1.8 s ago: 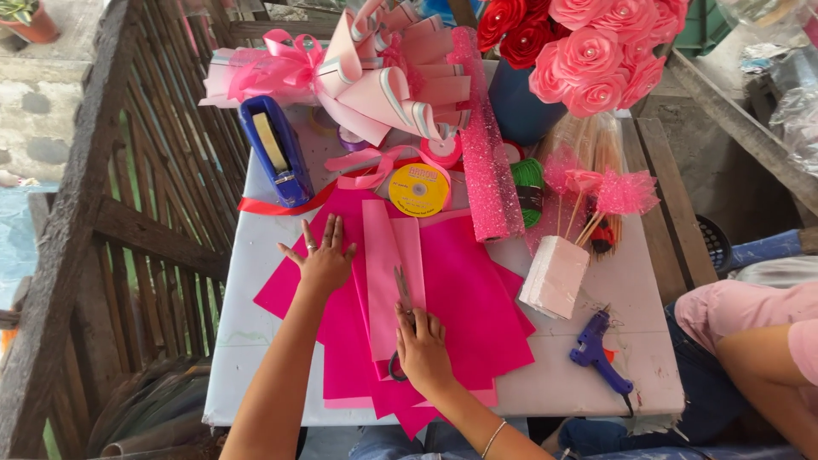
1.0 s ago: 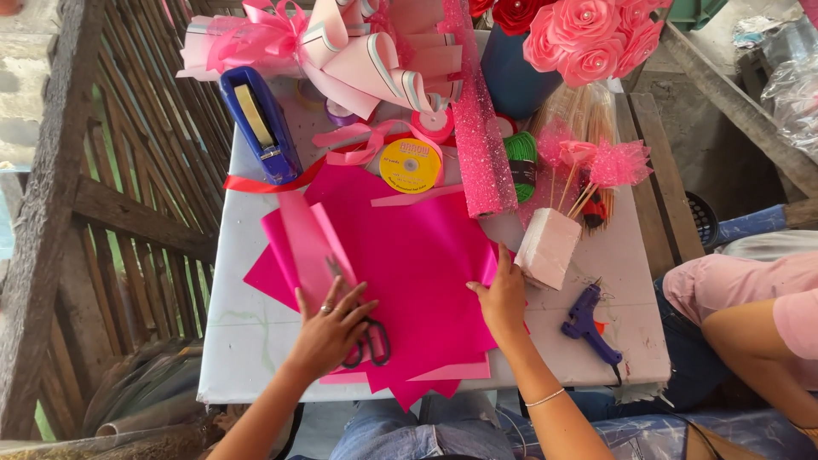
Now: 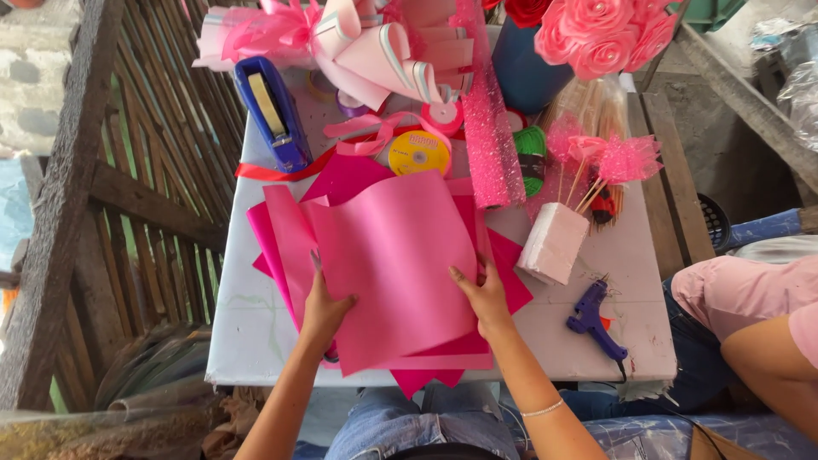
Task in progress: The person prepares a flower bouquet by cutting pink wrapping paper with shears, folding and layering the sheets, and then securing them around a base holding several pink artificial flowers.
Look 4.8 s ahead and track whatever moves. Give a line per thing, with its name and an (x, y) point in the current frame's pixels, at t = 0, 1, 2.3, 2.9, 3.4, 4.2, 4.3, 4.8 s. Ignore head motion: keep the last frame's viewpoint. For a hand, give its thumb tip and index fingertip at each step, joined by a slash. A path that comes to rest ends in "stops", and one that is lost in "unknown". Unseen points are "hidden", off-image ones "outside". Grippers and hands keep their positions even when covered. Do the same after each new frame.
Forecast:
two-tone pink wrapping paper sheet: (392, 271) (388, 267) (375, 264) stops
left hand: (360, 300)/(333, 264) (369, 291)/(379, 254) (399, 286)/(396, 252) (398, 285)/(397, 251) (397, 286)/(397, 251) (397, 285)/(400, 250) (397, 285)/(400, 251) (392, 326)/(394, 270)
right hand: (442, 267)/(473, 254) (413, 280)/(418, 280) (402, 292)/(405, 260) (407, 295)/(409, 262) (408, 296)/(408, 264) stops

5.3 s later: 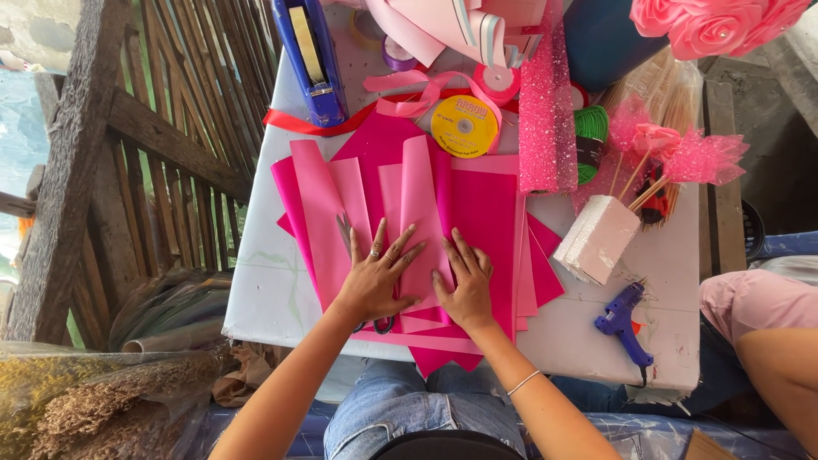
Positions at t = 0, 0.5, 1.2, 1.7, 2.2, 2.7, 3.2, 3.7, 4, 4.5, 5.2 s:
left hand: (416, 302)/(427, 243) (415, 304)/(424, 241) (418, 303)/(418, 239) (419, 309)/(414, 249) (415, 315)/(409, 236) (415, 313)/(409, 230) (415, 310)/(410, 227) (418, 305)/(417, 233) (419, 302)/(412, 237) (413, 311)/(415, 254) (415, 313)/(421, 243)
right hand: (436, 273)/(441, 240) (437, 273)/(441, 241) (318, 81)/(328, 88) (320, 122)/(327, 126) (392, 230)/(422, 205) (412, 264)/(428, 253) (420, 264)/(425, 249) (318, 81)/(330, 84) (319, 103)/(322, 99) (394, 243)/(398, 228) (445, 249)/(464, 236)

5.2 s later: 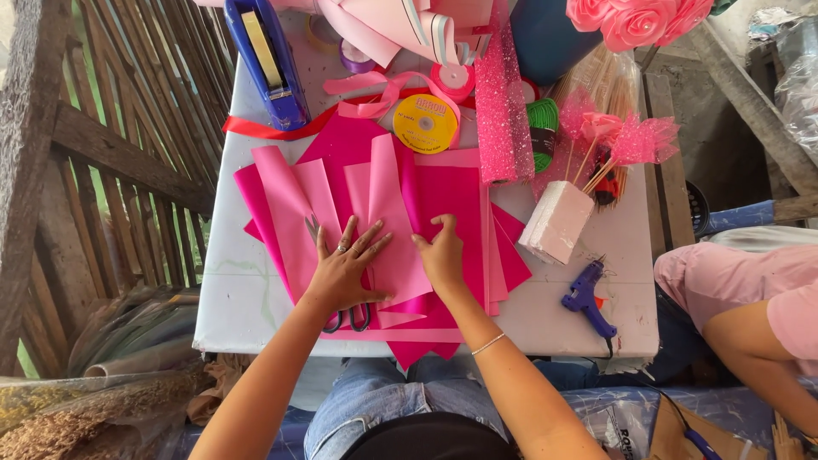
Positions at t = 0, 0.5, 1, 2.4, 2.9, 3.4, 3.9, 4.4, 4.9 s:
folded two-tone pink wrapping paper: (291, 229) (291, 229) (291, 229) (317, 222) (351, 221) (358, 217) (349, 218) stops
two-tone pink wrapping paper sheet: (390, 227) (386, 223) (394, 215) (380, 204) (413, 220) stops
left hand: (392, 301)/(393, 234) (407, 267)/(423, 238) (402, 172)/(397, 140) (331, 266)/(320, 218) (357, 272)/(355, 228) (401, 279)/(410, 240) (394, 284)/(399, 242) (391, 293)/(392, 237) (391, 293)/(392, 237)
right hand: (417, 239)/(434, 225) (396, 289)/(394, 257) (386, 285)/(389, 249) (393, 225)/(393, 182) (410, 263)/(410, 231) (420, 260)/(423, 227) (414, 249)/(420, 217) stops

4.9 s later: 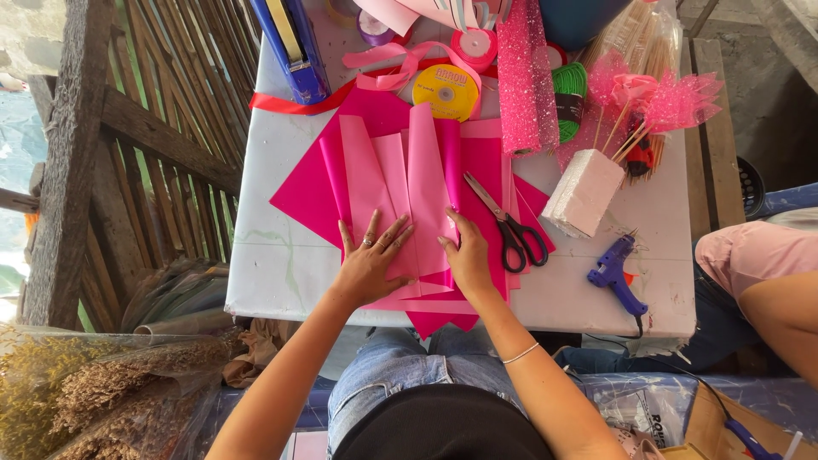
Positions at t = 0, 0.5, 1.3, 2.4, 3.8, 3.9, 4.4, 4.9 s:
folded two-tone pink wrapping paper: (369, 207) (371, 208) (369, 224) (370, 223) (367, 221) (367, 220) (364, 235) (364, 235)
two-tone pink wrapping paper sheet: (432, 203) (433, 204) (435, 216) (435, 214) (432, 213) (433, 213) (435, 230) (435, 230)
left hand: (414, 282)/(415, 226) (402, 281)/(411, 227) (404, 267)/(413, 237) (428, 285)/(420, 240) (428, 293)/(420, 240) (428, 293)/(420, 239) (428, 298)/(414, 242) (425, 299)/(409, 247)
right hand: (437, 239)/(443, 210) (405, 274)/(408, 239) (407, 289)/(410, 254) (402, 291)/(412, 252) (422, 251)/(410, 219) (422, 249)/(410, 216) (395, 162)/(391, 138) (289, 74)/(301, 78)

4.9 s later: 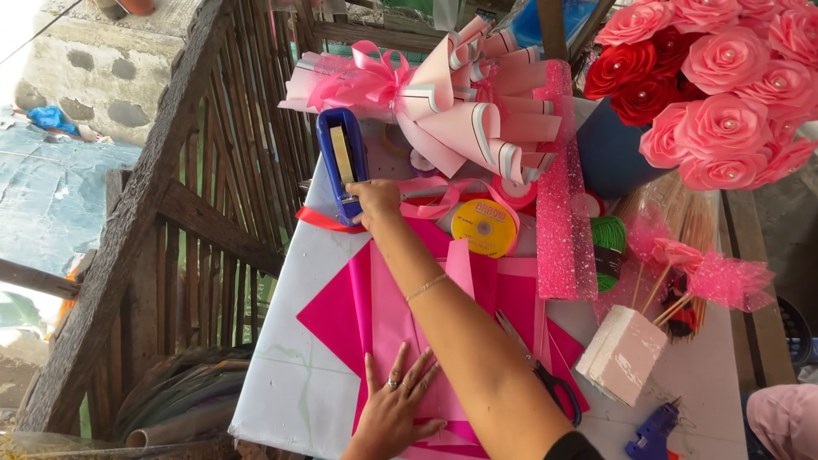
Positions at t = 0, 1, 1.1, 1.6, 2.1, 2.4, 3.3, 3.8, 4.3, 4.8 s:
folded two-tone pink wrapping paper: (390, 332) (390, 332) (390, 332) (390, 332) (390, 332) (390, 332) (390, 332) (392, 343) (464, 364) (473, 361)
two-tone pink wrapping paper sheet: (459, 326) (459, 326) (459, 326) (459, 326) (459, 326) (459, 326) (459, 326) (459, 346) (445, 363) (404, 360)
left hand: (448, 422)/(438, 364) (440, 448)/(443, 376) (440, 446)/(443, 375) (444, 440)/(441, 370) (440, 428)/(427, 367) (448, 430)/(431, 372) (447, 433)/(438, 369) (472, 398)/(441, 351) (458, 387)/(417, 309) (433, 412)/(443, 365)
right hand: (346, 183)/(355, 185) (442, 407)/(461, 368) (440, 404)/(459, 371) (367, 215)/(372, 208) (349, 223)/(354, 215) (367, 313)/(372, 308) (429, 334)/(472, 298) (504, 369)/(493, 358) outside/(460, 402) (446, 348)/(448, 314)

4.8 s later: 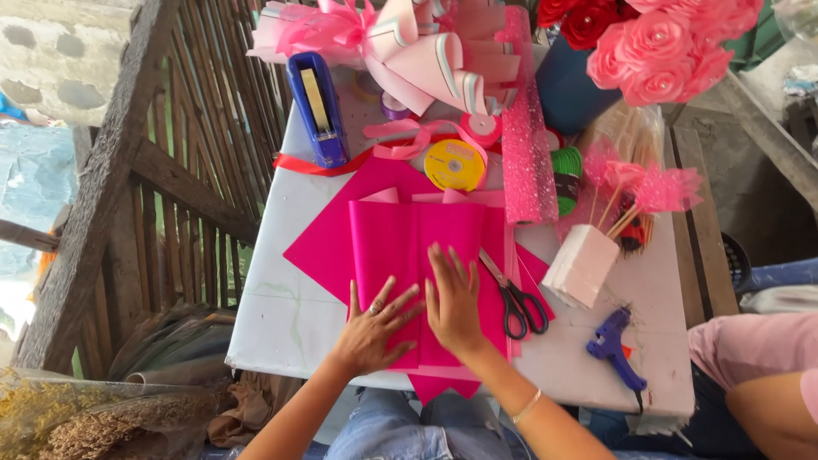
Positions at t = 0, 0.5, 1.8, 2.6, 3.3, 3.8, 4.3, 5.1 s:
folded two-tone pink wrapping paper: (449, 275) (453, 264) (453, 264) (453, 264) (453, 264) (453, 264) (453, 264) (450, 253)
two-tone pink wrapping paper sheet: (386, 279) (385, 264) (385, 264) (385, 264) (385, 264) (385, 264) (385, 264) (417, 237)
left hand: (417, 340)/(424, 297) (410, 346)/(417, 306) (410, 350)/(425, 316) (412, 354)/(426, 319) (407, 343)/(414, 305) (416, 337)/(424, 287) (413, 318)/(420, 288) (410, 289)/(418, 247)
right hand: (426, 280)/(425, 248) (323, 127)/(329, 133) (426, 281)/(439, 258) (336, 140)/(347, 153) (329, 201)/(328, 194) (427, 318)/(442, 300) (453, 320)/(465, 306) (578, 245)/(635, 247)

